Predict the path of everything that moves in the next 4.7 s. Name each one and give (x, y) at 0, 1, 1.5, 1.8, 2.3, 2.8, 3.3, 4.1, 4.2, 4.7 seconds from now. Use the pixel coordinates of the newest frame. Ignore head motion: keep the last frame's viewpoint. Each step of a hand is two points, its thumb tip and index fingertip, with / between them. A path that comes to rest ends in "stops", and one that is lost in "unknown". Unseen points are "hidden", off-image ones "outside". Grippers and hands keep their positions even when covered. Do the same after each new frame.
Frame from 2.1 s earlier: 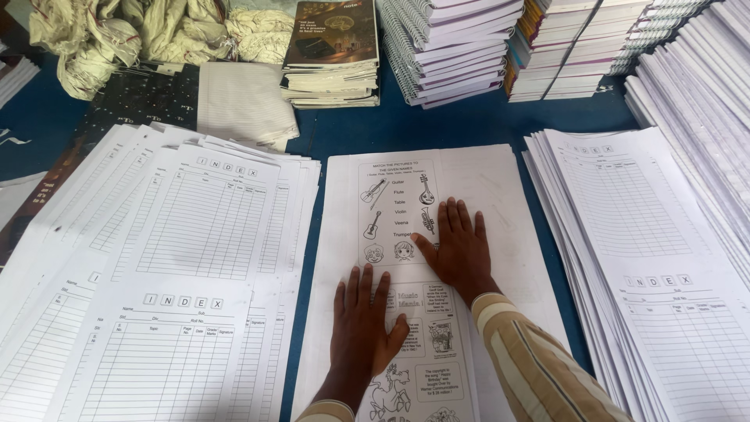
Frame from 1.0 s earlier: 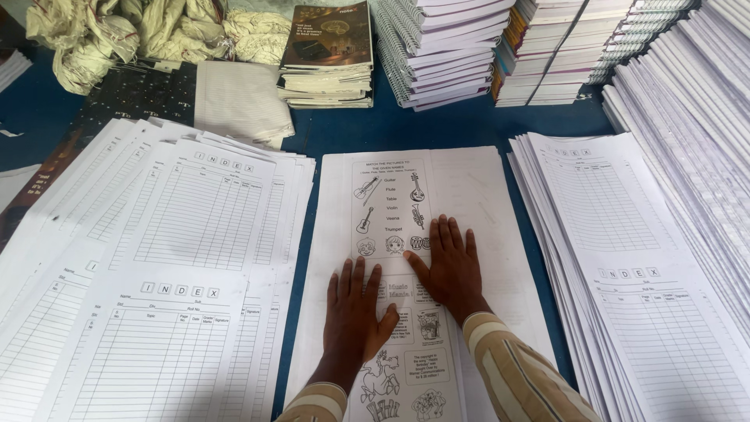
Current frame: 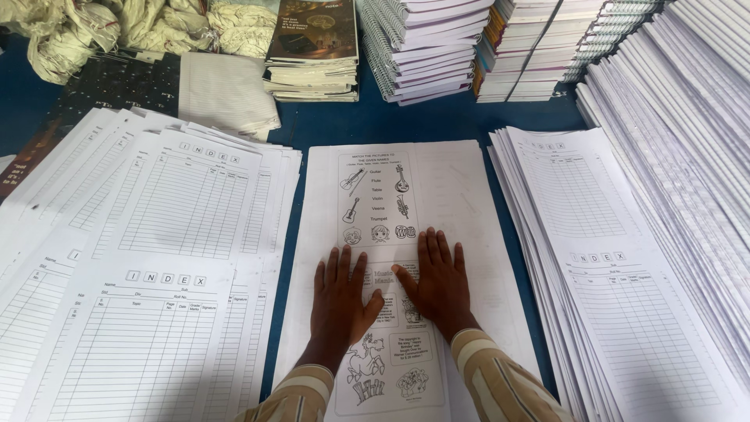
left hand: (378, 292)/(359, 253) (376, 286)/(358, 246) (379, 283)/(361, 245) (380, 283)/(362, 246) (383, 282)/(363, 245) (380, 283)/(361, 246) (381, 290)/(375, 257) (387, 300)/(395, 278) (386, 299)/(395, 278) (433, 276)/(398, 274)
right hand: (395, 267)/(425, 231) (396, 288)/(424, 252) (401, 304)/(427, 266) (403, 314)/(427, 275) (402, 335)/(424, 292) (393, 361)/(412, 310) (413, 327)/(433, 293) (429, 314)/(442, 303) (428, 311)/(437, 305) (414, 313)/(425, 296)

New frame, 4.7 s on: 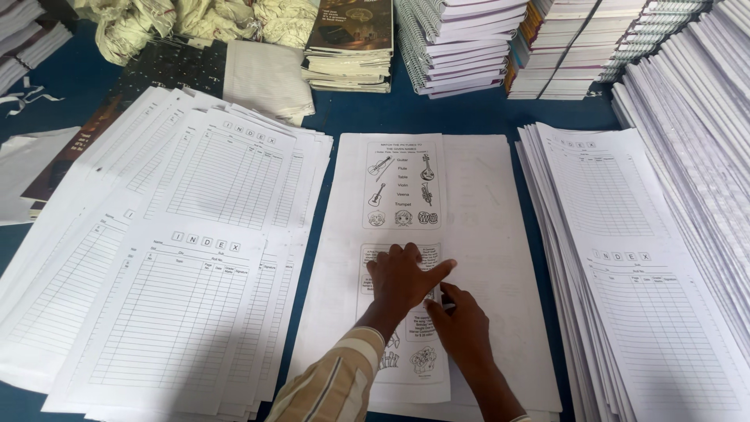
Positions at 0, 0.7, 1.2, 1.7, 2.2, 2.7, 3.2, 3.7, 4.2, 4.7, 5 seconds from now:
white sheet printed with index tables and music pictures: (391, 244) (401, 247) (377, 242) (293, 231) (230, 240) (221, 241) (242, 244) stops
left hand: (450, 267)/(416, 263) (414, 260)/(405, 270) (379, 240)/(369, 247) (274, 214)/(272, 215) (206, 232)/(191, 227) (192, 255)/(184, 241) (235, 255)/(215, 234) (339, 264)/(334, 242) (352, 266)/(340, 243) stops
right hand: (428, 303)/(440, 288) (443, 304)/(449, 300) (444, 306)/(451, 299) (447, 305)/(455, 297) (452, 305)/(461, 298) (451, 307)/(460, 299) (450, 306)/(457, 300) (448, 307)/(457, 298) (446, 308)/(454, 300) (454, 298)/(464, 283) (492, 278)/(510, 265)

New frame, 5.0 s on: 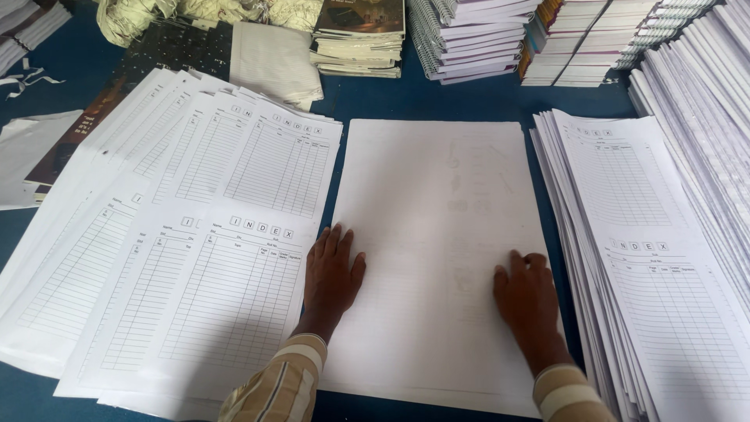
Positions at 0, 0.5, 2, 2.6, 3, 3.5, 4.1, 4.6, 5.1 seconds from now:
white sheet printed with index tables and music pictures: (437, 246) (437, 246) (452, 244) (461, 243) (447, 243) (444, 244) stops
left hand: (360, 254)/(348, 231) (362, 254)/(349, 231) (368, 261)/(349, 236) (374, 261)/(355, 235) (373, 259)/(367, 239) (377, 261)/(377, 246) (377, 259)/(387, 254) (410, 239)/(407, 245) (419, 237)/(401, 259)
right hand: (499, 267)/(517, 255) (518, 252)/(549, 258) (559, 240)/(576, 247) (580, 241)/(597, 252) (540, 226)/(553, 240) (487, 230)/(498, 242) (440, 237)/(453, 250) (423, 241)/(431, 252) (415, 245)/(421, 260)

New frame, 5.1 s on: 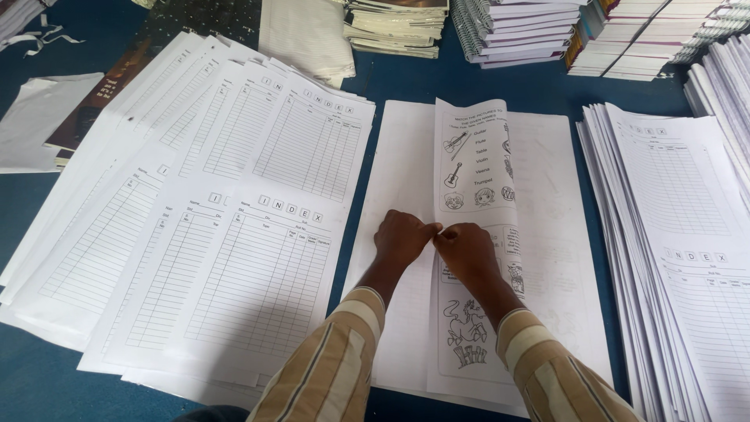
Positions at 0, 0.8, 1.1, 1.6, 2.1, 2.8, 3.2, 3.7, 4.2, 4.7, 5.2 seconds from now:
white sheet printed with index tables and music pictures: (466, 232) (463, 231) (459, 229) (450, 227) (447, 227) (443, 226) (442, 227) (443, 227) (442, 228) stops
left hand: (439, 227)/(419, 248) (421, 231)/(408, 243) (417, 228)/(406, 235) (406, 229)/(396, 232) (402, 229)/(391, 231) (392, 229)/(389, 212) (391, 229)/(399, 216) (396, 231)/(403, 217) (404, 238)/(418, 216) (425, 237)/(416, 214) (428, 242)/(410, 211)
right hand: (436, 235)/(440, 252) (500, 228)/(513, 215) (495, 239)/(518, 216) (489, 243)/(518, 214) (488, 246)/(518, 215) (486, 247)/(517, 216) (486, 246)/(519, 215) (489, 225)/(517, 203) (424, 232)/(436, 207) (431, 239)/(445, 209) (452, 242)/(486, 214)

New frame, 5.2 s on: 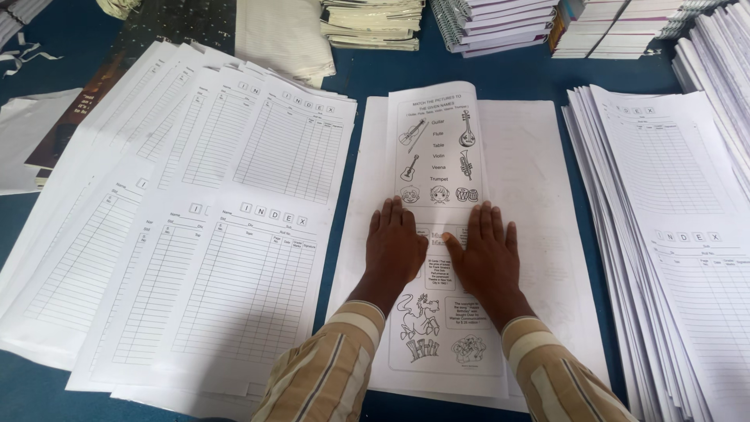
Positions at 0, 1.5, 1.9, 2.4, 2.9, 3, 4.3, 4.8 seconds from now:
white sheet printed with index tables and music pictures: (431, 224) (420, 234) (422, 237) (421, 240) (423, 245) (423, 246) (422, 244) (419, 240)
left hand: (423, 237)/(403, 207) (422, 256)/(398, 218) (423, 259)/(399, 221) (423, 264)/(399, 224) (423, 268)/(400, 230) (423, 269)/(399, 230) (421, 267)/(397, 228) (419, 262)/(396, 223)
right hand: (447, 235)/(480, 206) (445, 197)/(481, 164) (445, 188)/(480, 155) (443, 173)/(479, 139) (443, 157)/(478, 125) (442, 152)/(478, 120) (443, 155)/(478, 126) (441, 170)/(475, 141)

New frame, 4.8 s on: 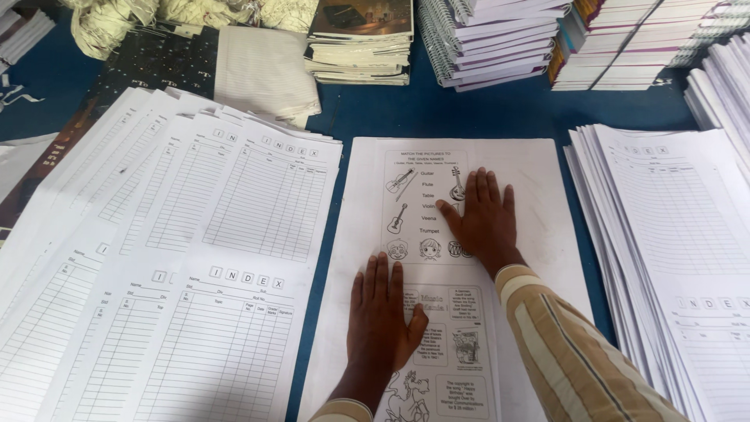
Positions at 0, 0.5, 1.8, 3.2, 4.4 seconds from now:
white sheet printed with index tables and music pictures: (417, 279) (416, 273) (416, 261) (416, 255) (411, 255)
left hand: (417, 305)/(391, 262) (415, 298)/(390, 257) (418, 287)/(393, 248) (423, 272)/(396, 232) (430, 279)/(389, 234)
right hand: (439, 203)/(474, 170) (436, 223)/(472, 189) (440, 266)/(474, 230) (441, 336)/(472, 296) (450, 347)/(476, 314)

